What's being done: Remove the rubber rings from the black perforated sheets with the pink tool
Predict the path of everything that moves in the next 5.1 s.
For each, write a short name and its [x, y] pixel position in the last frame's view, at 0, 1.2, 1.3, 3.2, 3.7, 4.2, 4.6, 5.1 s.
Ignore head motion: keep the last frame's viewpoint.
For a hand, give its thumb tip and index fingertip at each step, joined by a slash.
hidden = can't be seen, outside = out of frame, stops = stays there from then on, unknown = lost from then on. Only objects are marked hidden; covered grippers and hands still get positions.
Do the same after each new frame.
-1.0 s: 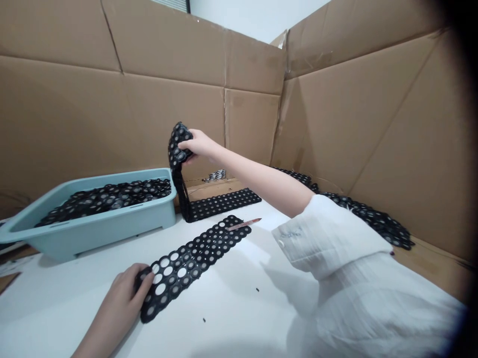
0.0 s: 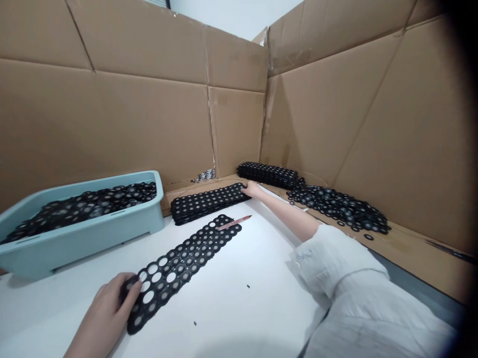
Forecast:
black perforated sheet with several large holes: [183, 262] [183, 262] [183, 262] hidden [187, 268] [200, 267] [205, 264] [215, 263]
pink craft knife: [235, 223] [235, 223] [235, 223] [233, 232] [235, 230] [243, 220] [245, 223] [250, 226]
right hand: [240, 185]/[242, 182] [240, 200]/[242, 186] [239, 201]/[243, 187] [236, 232]/[238, 231] [238, 231]/[240, 230] [249, 223]/[242, 224] [246, 224]/[241, 225] [251, 229]/[242, 228]

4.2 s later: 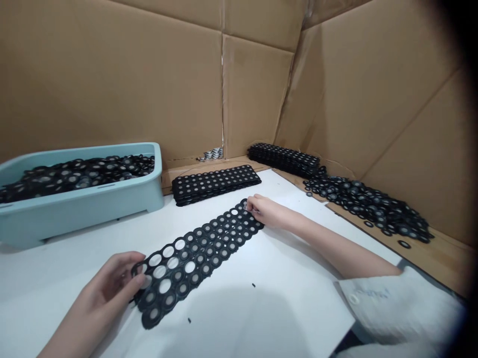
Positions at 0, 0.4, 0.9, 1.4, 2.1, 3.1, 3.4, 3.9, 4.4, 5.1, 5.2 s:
black perforated sheet with several large holes: [199, 252] [205, 251] [216, 250] [216, 248] [212, 250] [215, 250] [215, 250] [214, 250] [208, 251] stops
pink craft knife: [250, 207] [252, 210] [259, 213] [269, 199] [223, 251] [212, 276] [213, 275] [205, 286] [189, 303] [191, 291] [191, 289]
right hand: [257, 212]/[249, 212] [254, 212]/[248, 212] [259, 218]/[249, 216] [258, 200]/[256, 197] [225, 250]/[230, 251] [216, 275]/[210, 280] [216, 275]/[210, 280] [212, 291]/[213, 302] [194, 322]/[206, 343] [193, 311]/[203, 332] [196, 306]/[203, 323]

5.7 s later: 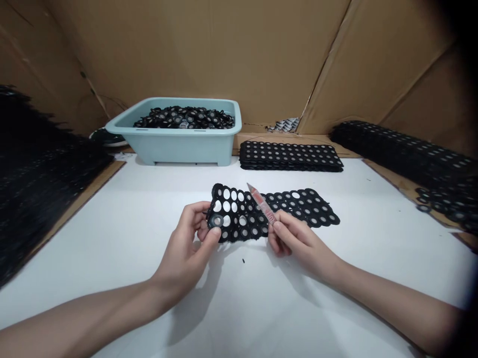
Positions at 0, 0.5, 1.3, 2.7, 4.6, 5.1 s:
black perforated sheet with several large holes: [273, 210] [271, 212] [270, 214] [282, 212] [265, 218] [263, 220]
pink craft knife: [263, 206] [263, 206] [261, 208] [248, 184] hidden hidden
small black rubber ring: [217, 221] [222, 226] [219, 235] hidden hidden hidden
left hand: [218, 227]/[213, 209] [219, 233]/[212, 207] [226, 245]/[222, 227] [233, 236]/[229, 203] [209, 210]/[213, 207] [209, 212]/[207, 208]
right hand: [274, 221]/[277, 237] [273, 223]/[277, 239] [274, 226]/[271, 243] [233, 216]/[241, 210] unknown

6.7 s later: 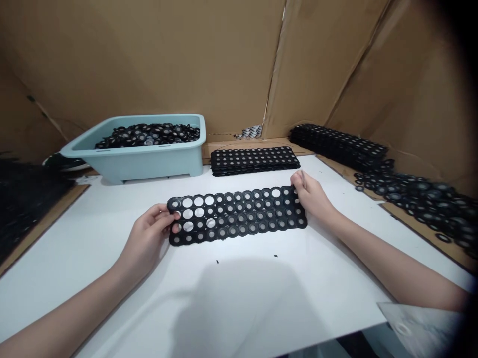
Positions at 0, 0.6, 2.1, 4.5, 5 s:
black perforated sheet with several large holes: [238, 214] [253, 206] [272, 189] hidden [245, 195]
pink craft knife: [302, 179] [330, 159] [338, 150] [386, 156] [305, 174]
left hand: [180, 214]/[177, 215] [192, 214]/[194, 211] [223, 185]/[219, 190] unknown
right hand: [293, 177]/[297, 188] [318, 160]/[314, 172] [331, 154]/[349, 170] [382, 165]/[375, 171] [305, 171]/[297, 158]

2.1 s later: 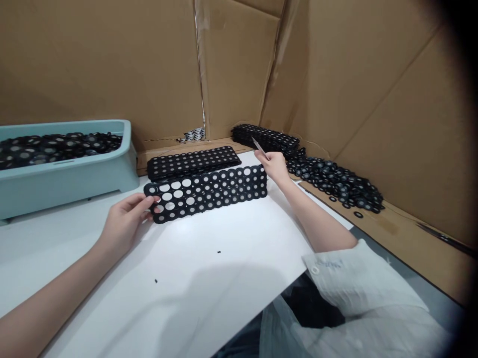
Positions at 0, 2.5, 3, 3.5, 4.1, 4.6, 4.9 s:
black perforated sheet with several large holes: [211, 192] hidden [191, 203] [196, 204] [206, 198] stops
pink craft knife: [260, 148] [295, 148] [238, 173] [178, 185] [181, 200] [184, 203] [180, 211]
right hand: [256, 152]/[271, 164] [294, 155]/[292, 161] [238, 170]/[230, 159] [164, 177]/[166, 194] [172, 198]/[170, 200] [173, 201]/[174, 207] [171, 214]/[167, 216]

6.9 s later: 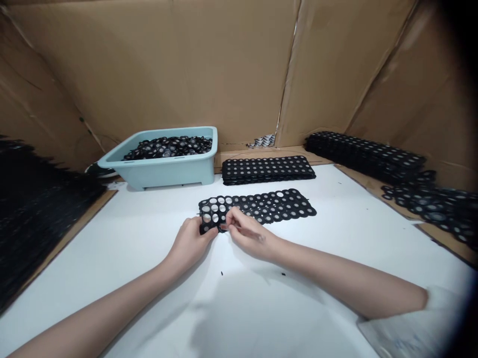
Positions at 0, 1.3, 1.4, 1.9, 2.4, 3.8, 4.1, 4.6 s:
black perforated sheet with several large holes: [255, 208] [249, 206] [250, 207] [239, 208] [249, 206] [238, 208] [241, 206] [234, 218]
pink craft knife: [243, 232] [243, 226] [240, 227] [251, 212] [244, 228] [252, 209] [243, 221] [246, 213]
left hand: [217, 228]/[211, 234] [214, 222]/[210, 229] [214, 223]/[212, 229] [212, 219]/[208, 219] [214, 229]/[210, 218] [207, 223]/[201, 221] [207, 216]/[204, 220] [204, 215]/[198, 221]
right hand: [234, 229]/[230, 228] [234, 223]/[228, 225] [231, 225]/[227, 224] [241, 213]/[242, 209] [234, 227]/[232, 225] [240, 206]/[240, 210] [231, 221]/[232, 223] [237, 212]/[236, 215]

